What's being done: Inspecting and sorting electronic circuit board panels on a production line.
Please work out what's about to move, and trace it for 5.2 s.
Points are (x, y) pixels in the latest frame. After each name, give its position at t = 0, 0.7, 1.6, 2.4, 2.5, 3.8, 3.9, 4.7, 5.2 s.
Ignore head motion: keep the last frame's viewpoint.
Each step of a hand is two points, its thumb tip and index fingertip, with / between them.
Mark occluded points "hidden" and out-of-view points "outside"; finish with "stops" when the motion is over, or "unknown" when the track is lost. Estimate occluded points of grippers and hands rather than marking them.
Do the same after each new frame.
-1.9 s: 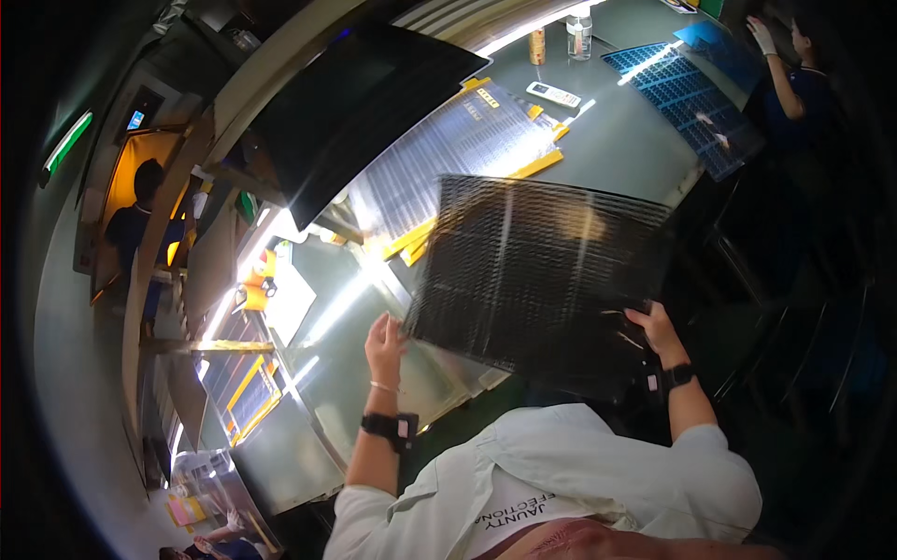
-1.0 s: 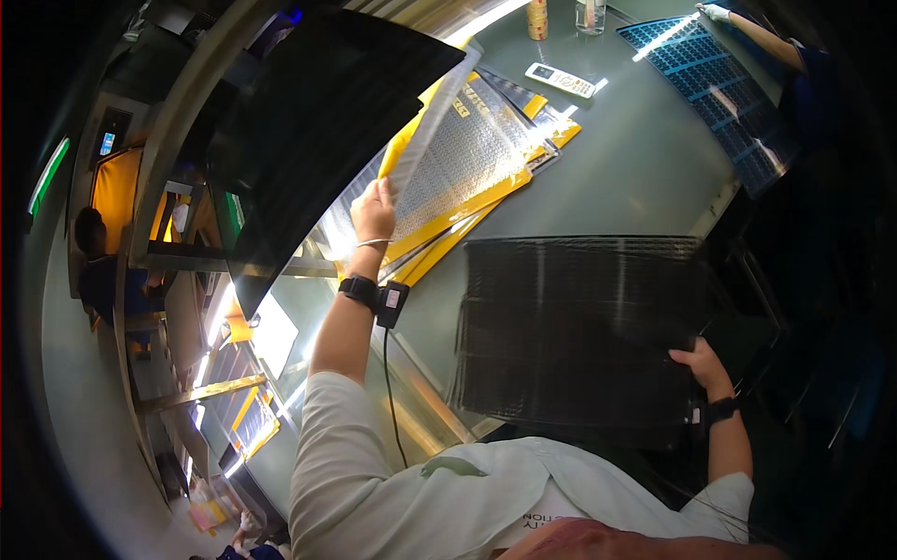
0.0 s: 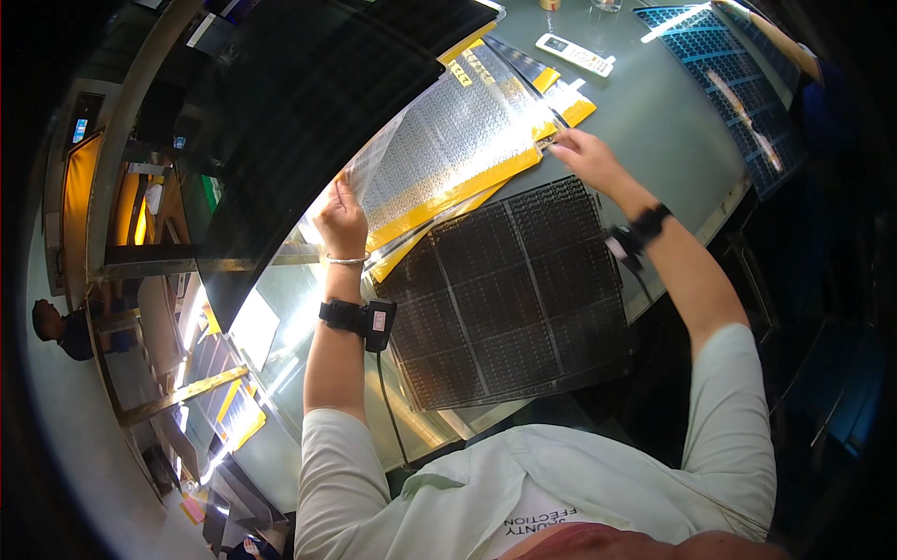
black circuit film sheet: (505, 297) (505, 297) (505, 297) (505, 297) (505, 297) (477, 344) (480, 340) (479, 424) (465, 425)
clear sleeve with yellow edges: (442, 151) (474, 181) (524, 239) (590, 309) (564, 340) (340, 433) (339, 435) (319, 455) (310, 477)
clear sleeve with yellow edges: (385, 133) (365, 162) (366, 195) hidden hidden (409, 161) stops
left hand: (345, 177)/(345, 173) (331, 182)/(329, 177) (446, 239)/(436, 197) (447, 282)/(457, 259) (447, 282)/(458, 260) (363, 486)/(359, 468) (362, 486)/(359, 466) (384, 449)/(385, 449) (367, 466)/(366, 466)
right hand: (552, 148)/(557, 146) (620, 210)/(613, 198) (619, 232)/(610, 219) unknown

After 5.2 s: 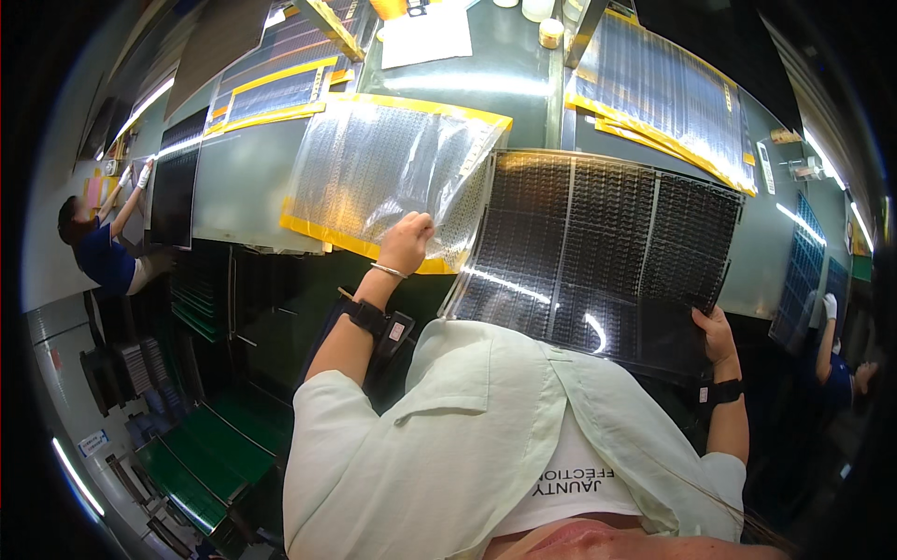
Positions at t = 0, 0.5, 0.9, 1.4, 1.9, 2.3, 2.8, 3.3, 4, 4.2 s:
black circuit film sheet: (603, 259) (578, 235) (485, 194) (437, 216) (597, 203) (704, 148) (656, 105) (669, 95) stops
clear sleeve with yellow edges: (392, 179) (384, 181) (390, 191) (425, 211) (599, 201) (700, 145) (657, 103) (669, 95) stops
pale blue copper-edged panel: (221, 49) (221, 49) (221, 49) (221, 49) (221, 49) (221, 49) (221, 49) (221, 49) (209, 64) (207, 114)
transparent dotted film: hidden hidden hidden hidden hidden hidden hidden (219, 34) (219, 56) (219, 103)
left hand: (431, 229)/(427, 229) (414, 258)/(412, 258) (457, 243)/(456, 241) (480, 251)/(480, 249) (416, 193)/(421, 185) (443, 233)/(443, 230) (448, 270)/(439, 264) (416, 313)/(411, 311) (310, 345)/(316, 345) (260, 317)/(277, 297)
right hand: (694, 306)/(686, 295) (661, 287)/(657, 274) (551, 231)/(547, 230) (528, 224)/(515, 230) (666, 284)/(665, 271) (738, 228)/(737, 218) (718, 162)/(718, 155) (652, 149)/(646, 147) (267, 75)/(267, 71) (307, 112)/(303, 107)

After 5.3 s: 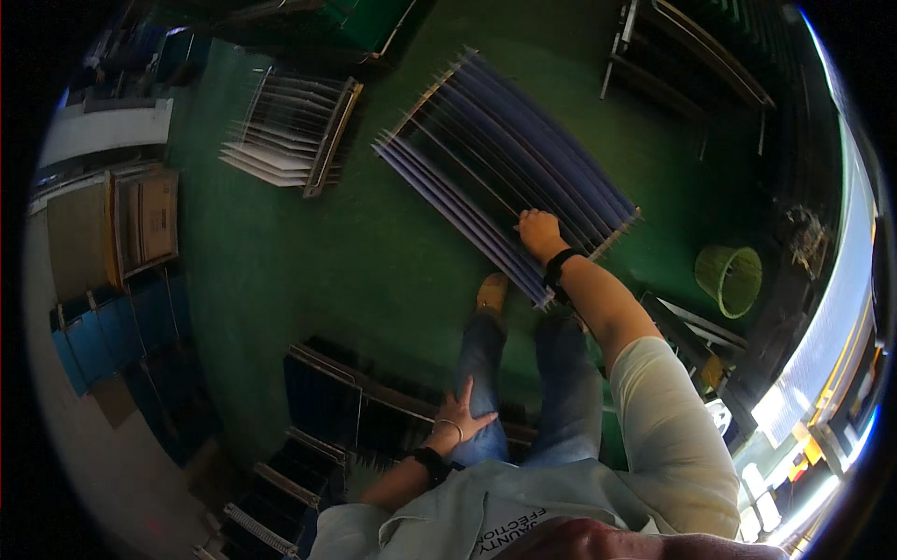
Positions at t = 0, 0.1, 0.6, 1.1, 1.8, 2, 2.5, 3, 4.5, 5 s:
pale blue copper-edged panel: (484, 189) (481, 186) (501, 173) (762, 265) (694, 482) (677, 462) (678, 482) stops
transparent dotted film: hidden hidden hidden hidden (805, 289) (805, 289) (805, 289) (807, 285) (747, 480) (669, 449)
left hand: (495, 418)/(467, 376) (494, 417)/(466, 375) (454, 291)/(472, 290) (593, 313)/(637, 323) (669, 503)/(661, 494) (660, 443)/(650, 436) (782, 291)/(771, 291) (793, 292)/(786, 299) (856, 332)/(828, 370) (778, 395)/(771, 379)
right hand: (518, 225)/(527, 220) (518, 223)/(524, 222) (620, 294)/(633, 293) (776, 494)/(767, 493) (698, 546)/(694, 543) (693, 527)/(704, 527) (738, 440)/(766, 429) (756, 383)/(777, 369) unknown

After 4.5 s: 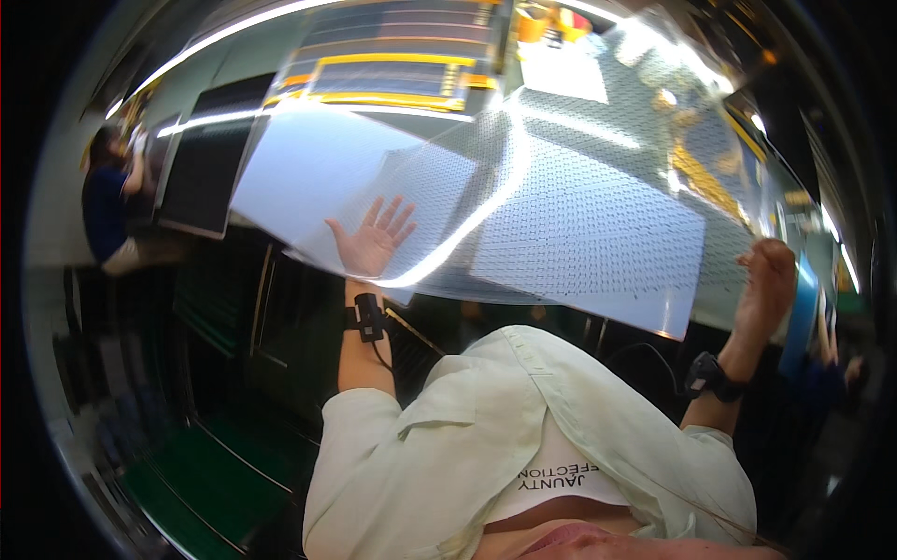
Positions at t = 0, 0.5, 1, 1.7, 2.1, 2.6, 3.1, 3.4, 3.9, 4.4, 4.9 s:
transparent dotted film: (547, 196) (557, 268) (562, 304) (601, 251) (602, 247) (604, 247) (594, 241) stops
left hand: (331, 218)/(386, 200) (425, 259)/(424, 257) (440, 270)/(445, 273) (482, 159)/(481, 154) (505, 151)/(503, 147) (497, 153)/(496, 149) (498, 156)/(490, 157) (497, 154)/(484, 141) (498, 152)/(507, 134) (512, 156)/(506, 133) (507, 159)/(495, 134)
right hand: (767, 264)/(768, 242) (653, 350)/(652, 349) (639, 392)/(640, 393) (682, 346)/(681, 347) (672, 336)/(672, 340) (672, 335)/(672, 338) (675, 339)/(677, 343) (675, 342)/(677, 347) (676, 345)/(678, 348) (684, 260)/(697, 244) (685, 251)/(701, 240)

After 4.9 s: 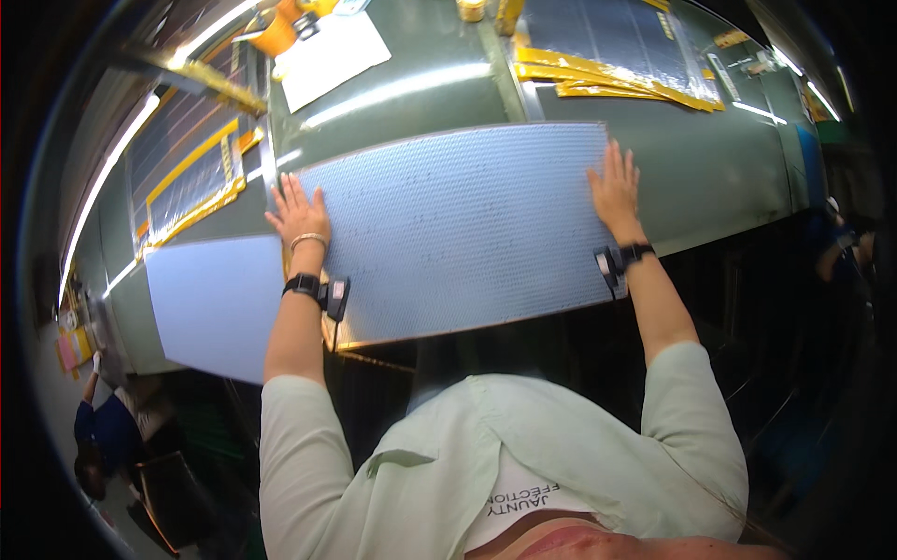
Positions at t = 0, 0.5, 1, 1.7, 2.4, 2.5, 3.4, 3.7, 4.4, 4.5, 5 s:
pale blue copper-edged panel: (460, 228) (460, 228) (454, 223) (446, 223) (403, 188) (398, 170) (401, 222) (409, 227) (323, 307) (282, 352) (401, 528)
transparent dotted film: (460, 228) (455, 227) (444, 235) hidden hidden hidden (394, 236) (408, 242) (299, 253) (295, 226) (362, 163)
left hand: (317, 197)/(293, 180) (333, 341)/(336, 351) (319, 344)/(331, 344) (398, 367)/(401, 359) (336, 355)/(362, 331) (321, 349)/(347, 319) (353, 297)/(380, 279) (346, 300)/(373, 281) (304, 387)/(296, 369) (289, 442)/(287, 428) outside
right hand: (592, 177)/(611, 152) (547, 325)/(557, 289) (524, 304)/(497, 287) (489, 136)/(508, 124) (477, 94)/(483, 69) (480, 65)/(486, 40) (551, 349)/(524, 321) (557, 329)/(542, 321) (588, 265)/(560, 257) (563, 173)/(520, 157) (436, 73)/(430, 75)

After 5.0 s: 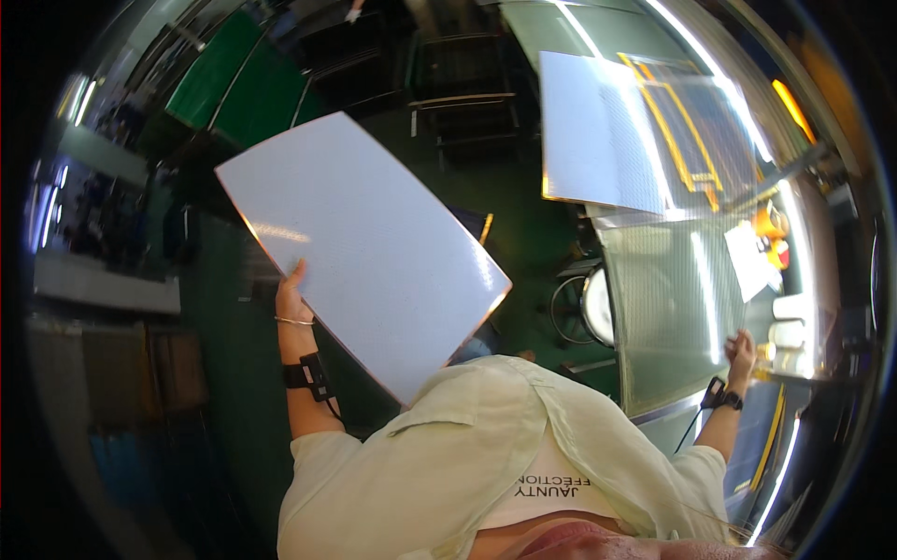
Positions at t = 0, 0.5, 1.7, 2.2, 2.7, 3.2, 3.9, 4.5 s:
pale blue copper-edged panel: (364, 252) (323, 279) (309, 290) (212, 376) (160, 404) (115, 345) (119, 256) (132, 212)
left hand: (302, 260)/(306, 254) (271, 284)/(276, 286) (278, 322)/(280, 322) (195, 382)/(205, 357) (129, 402)/(125, 392) (122, 437)/(118, 422) (105, 286)/(111, 285) (128, 252)/(136, 250)
right hand: (742, 333)/(739, 329) (721, 362)/(722, 361) (404, 264)/(399, 273) (258, 297)/(242, 296) (165, 297)/(180, 313) (127, 281)/(132, 284) (147, 229)/(154, 229) (142, 186)/(145, 189)

